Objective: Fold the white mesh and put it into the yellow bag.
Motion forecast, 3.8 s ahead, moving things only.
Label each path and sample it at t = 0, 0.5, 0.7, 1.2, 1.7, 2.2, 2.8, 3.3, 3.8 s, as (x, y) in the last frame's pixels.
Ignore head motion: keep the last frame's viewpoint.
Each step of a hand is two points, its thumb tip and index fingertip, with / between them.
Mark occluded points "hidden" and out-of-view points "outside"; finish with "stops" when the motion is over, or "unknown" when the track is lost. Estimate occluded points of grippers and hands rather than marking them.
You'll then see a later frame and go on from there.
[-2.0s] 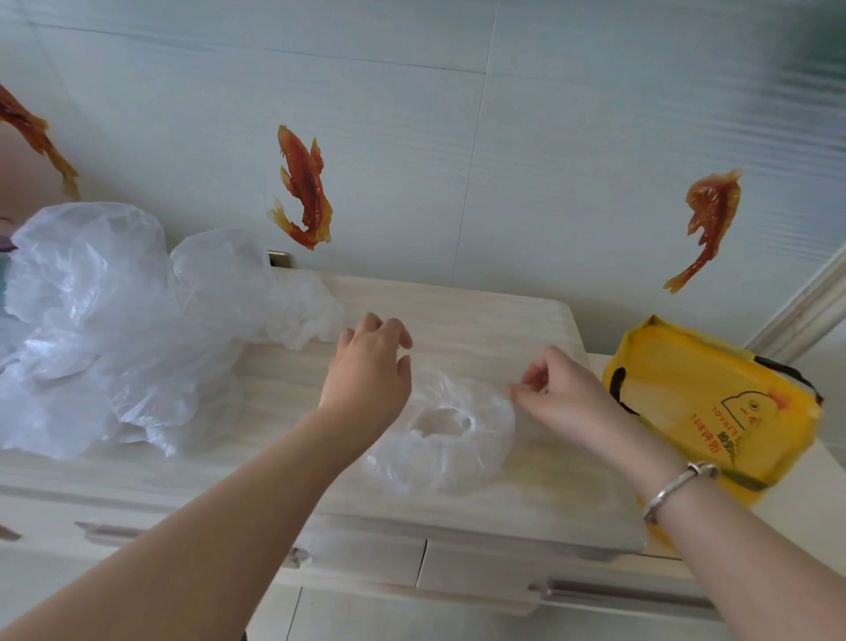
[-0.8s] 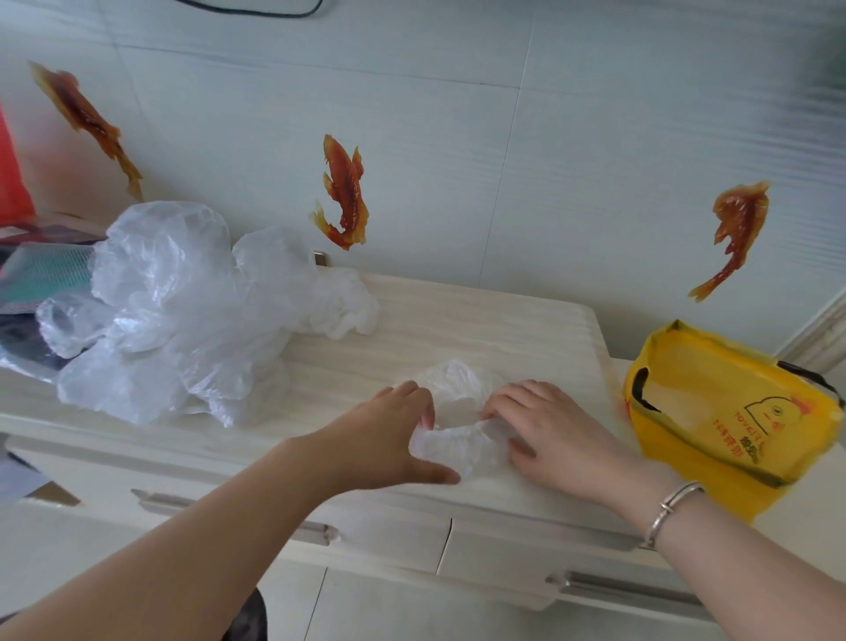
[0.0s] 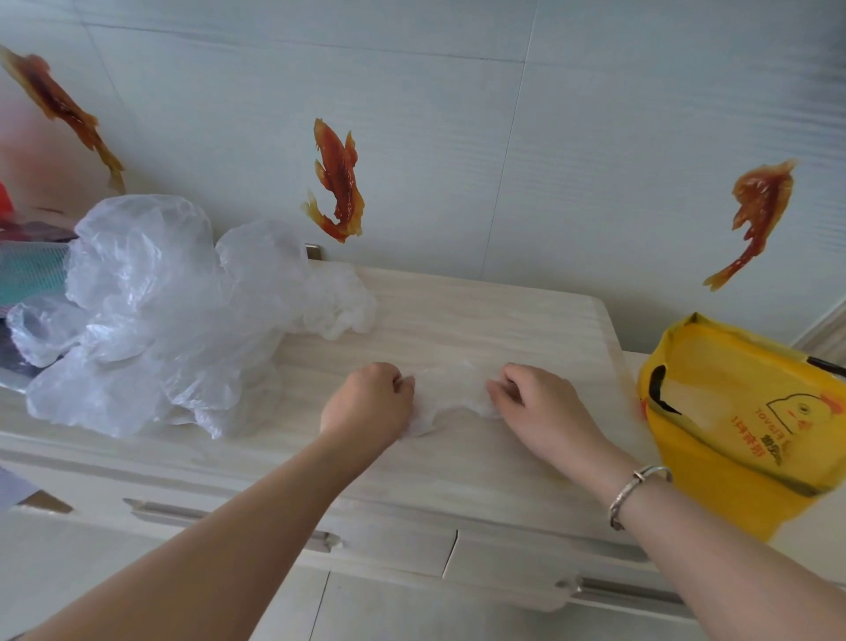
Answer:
white translucent mesh cover: (449, 395) (448, 402) (466, 408) (449, 403) (475, 424) (503, 425) (500, 418) (503, 392) (492, 398)
left hand: (405, 376)/(395, 408) (379, 404)/(406, 373) (425, 409)/(446, 394) (421, 428)/(436, 386) (427, 430)/(430, 418) (454, 443)/(464, 429) (449, 413)/(486, 396) (499, 410)/(471, 424) (478, 401)/(465, 404)
right hand: (488, 375)/(518, 402) (489, 387)/(506, 374) (503, 390)/(497, 374) (469, 404)/(474, 370) (500, 475)/(476, 440) (535, 460)/(519, 443) (542, 475)/(520, 441) (522, 400)/(538, 415) (508, 410)/(493, 399)

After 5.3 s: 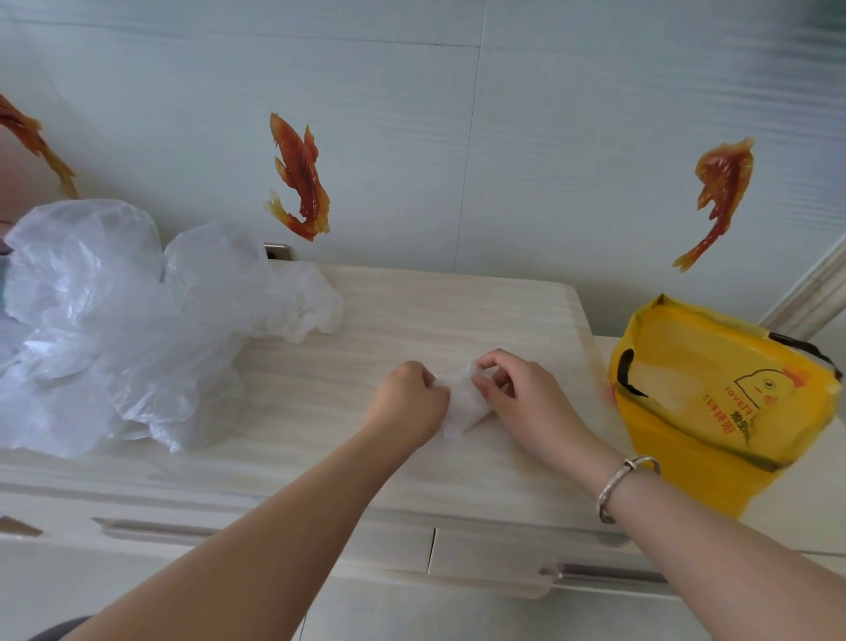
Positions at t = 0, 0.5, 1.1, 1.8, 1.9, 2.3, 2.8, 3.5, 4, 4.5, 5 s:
white translucent mesh cover: (463, 399) (459, 393) (456, 398) (680, 350) (705, 359) hidden hidden hidden hidden hidden hidden
white translucent mesh cover: (304, 301) (304, 301) (304, 301) (304, 301) (304, 301) (304, 301) (304, 301) (304, 301) (304, 301) (403, 351) (506, 344)
left hand: (439, 383)/(431, 385) (458, 400)/(446, 378) (437, 420)/(425, 379) (612, 342)/(601, 356) (643, 347)/(643, 361) (659, 355)/(669, 379) (643, 362)/(654, 384) (327, 359)/(353, 357) (250, 360)/(268, 364) (382, 294)/(374, 307) (488, 292)/(493, 295)
right hand: (475, 373)/(475, 371) (466, 370)/(454, 365) (471, 385)/(484, 372) (722, 371)/(698, 356) (738, 368)/(707, 358) (652, 375)/(660, 377) (649, 379)/(643, 388) (398, 341)/(380, 342) (319, 345)/(308, 323) (433, 302)/(420, 293) (557, 328)/(533, 335)

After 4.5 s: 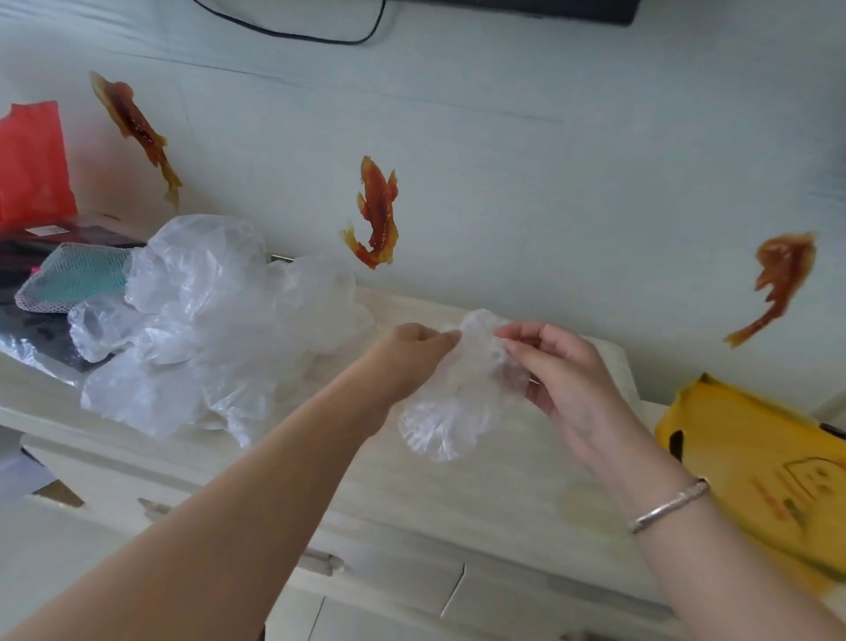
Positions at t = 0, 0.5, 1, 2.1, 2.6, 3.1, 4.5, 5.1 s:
white translucent mesh cover: (460, 386) (561, 395) (606, 405) (572, 424) (559, 383) (536, 427) (536, 451) (530, 433)
left hand: (458, 331)/(444, 342) (558, 344)/(562, 348) (562, 359)/(557, 370) (536, 328)/(538, 368) (505, 312)/(522, 348) (486, 412)/(498, 415) (546, 492)/(527, 414) (489, 407)/(482, 428)
right hand: (505, 345)/(497, 337) (621, 388)/(595, 391) (666, 376)/(656, 388) (633, 354)/(626, 378) (593, 377)/(592, 381) (603, 388)/(599, 384) (581, 499)/(551, 442) (578, 415)/(582, 454)

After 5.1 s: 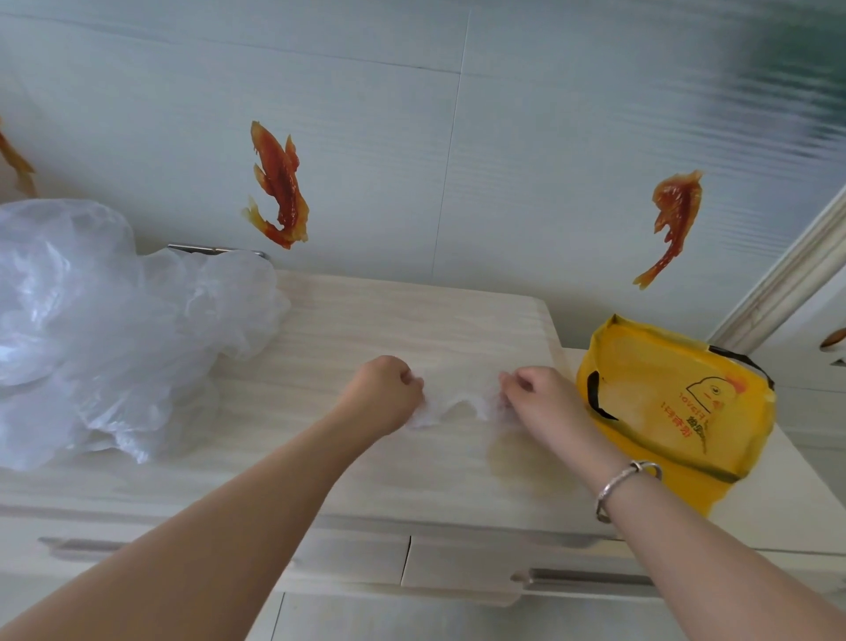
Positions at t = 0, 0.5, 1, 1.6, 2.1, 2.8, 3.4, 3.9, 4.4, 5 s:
white translucent mesh cover: (461, 395) (469, 393) (458, 399) (447, 405) (494, 404) (500, 397) (489, 400) (502, 406) (500, 394) (500, 407)
left hand: (414, 377)/(407, 399) (426, 384)/(446, 362) (453, 416)/(445, 392) (418, 405)/(403, 375) (447, 450)/(461, 431) (474, 407)/(469, 425) (453, 416)/(449, 409) (490, 433)/(495, 395) (475, 386)/(476, 409) (505, 409)/(490, 390)
right hand: (502, 371)/(508, 407) (494, 375)/(510, 379) (464, 399)/(466, 355) (483, 388)/(480, 352) (490, 450)/(478, 417) (513, 393)/(528, 381) (512, 402)/(502, 395) (516, 436)/(498, 393) (515, 378)/(520, 385) (507, 387)/(501, 376)

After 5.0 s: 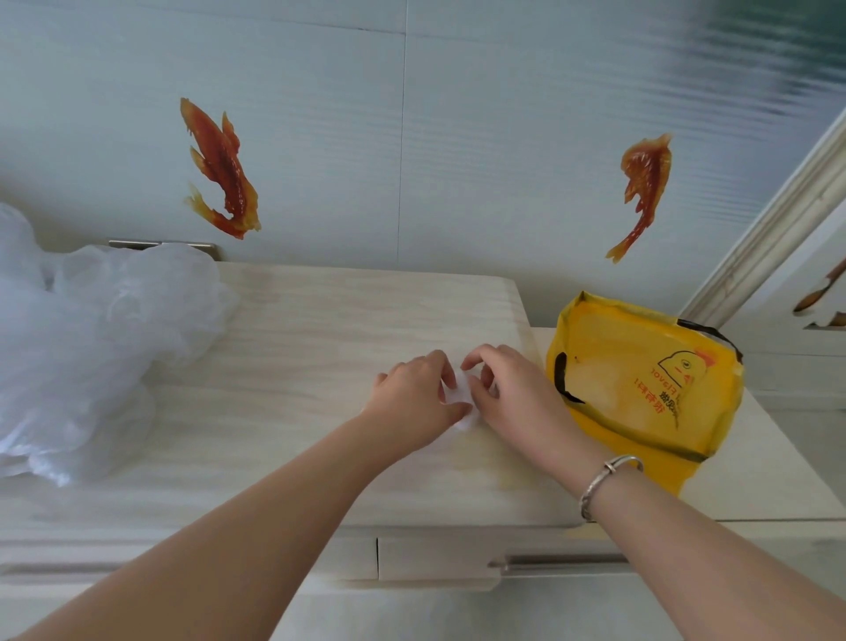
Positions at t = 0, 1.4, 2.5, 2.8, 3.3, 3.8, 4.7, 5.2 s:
white translucent mesh cover: (463, 397) (606, 380) (575, 345) (606, 364) hidden hidden hidden hidden
white translucent mesh cover: (178, 300) (178, 300) (178, 300) (178, 300) (178, 300) (178, 300) (178, 300) (309, 320)
left hand: (468, 399)/(452, 379) (569, 363)/(577, 367) (580, 359)/(571, 360) (578, 368)/(578, 375) (557, 368)/(576, 368) (387, 375)/(423, 364) (13, 384)/(69, 370) (211, 295)/(231, 327)
right hand: (470, 375)/(464, 364) (647, 360)/(641, 342) (593, 345)/(597, 330) (630, 360)/(597, 357) (597, 383)/(597, 378) (496, 344)/(482, 343) (134, 365)/(138, 318) (314, 303)/(268, 298)

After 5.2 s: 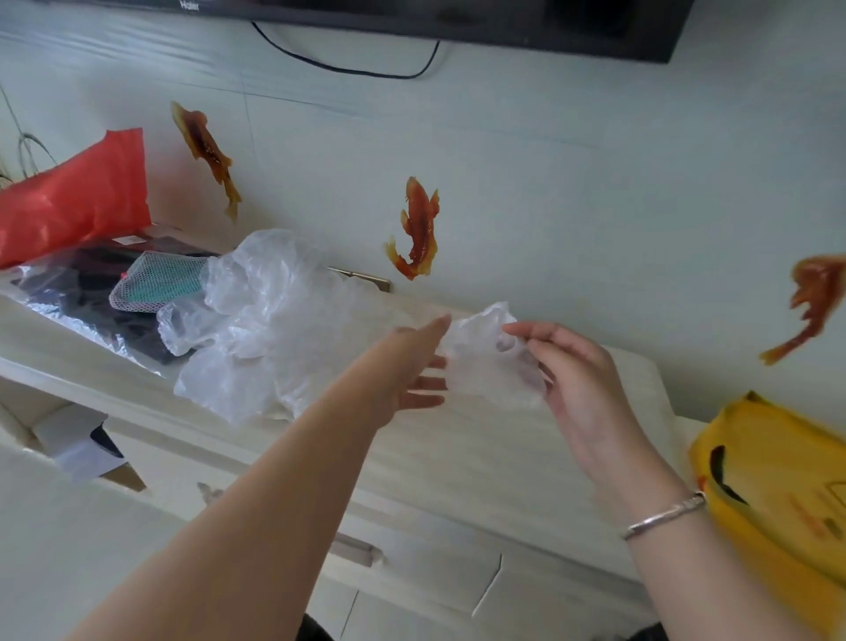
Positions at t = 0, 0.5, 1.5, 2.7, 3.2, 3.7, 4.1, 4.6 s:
white translucent mesh cover: (492, 357) (583, 402) (602, 406) (586, 420) (605, 400) (592, 386) (546, 419) (535, 419)
left hand: (456, 324)/(455, 350) (610, 357)/(613, 357) (598, 338)/(590, 366) (605, 352)/(599, 368) (557, 342)/(566, 367) (547, 331)/(543, 352) (527, 360)/(508, 353) (531, 451)/(522, 410)
right hand: (533, 346)/(510, 335) (617, 392)/(616, 393) (643, 361)/(630, 397) (645, 356)/(609, 387) (699, 343)/(669, 367) (652, 374)/(647, 392) (608, 433)/(616, 462) (596, 450)/(564, 412)

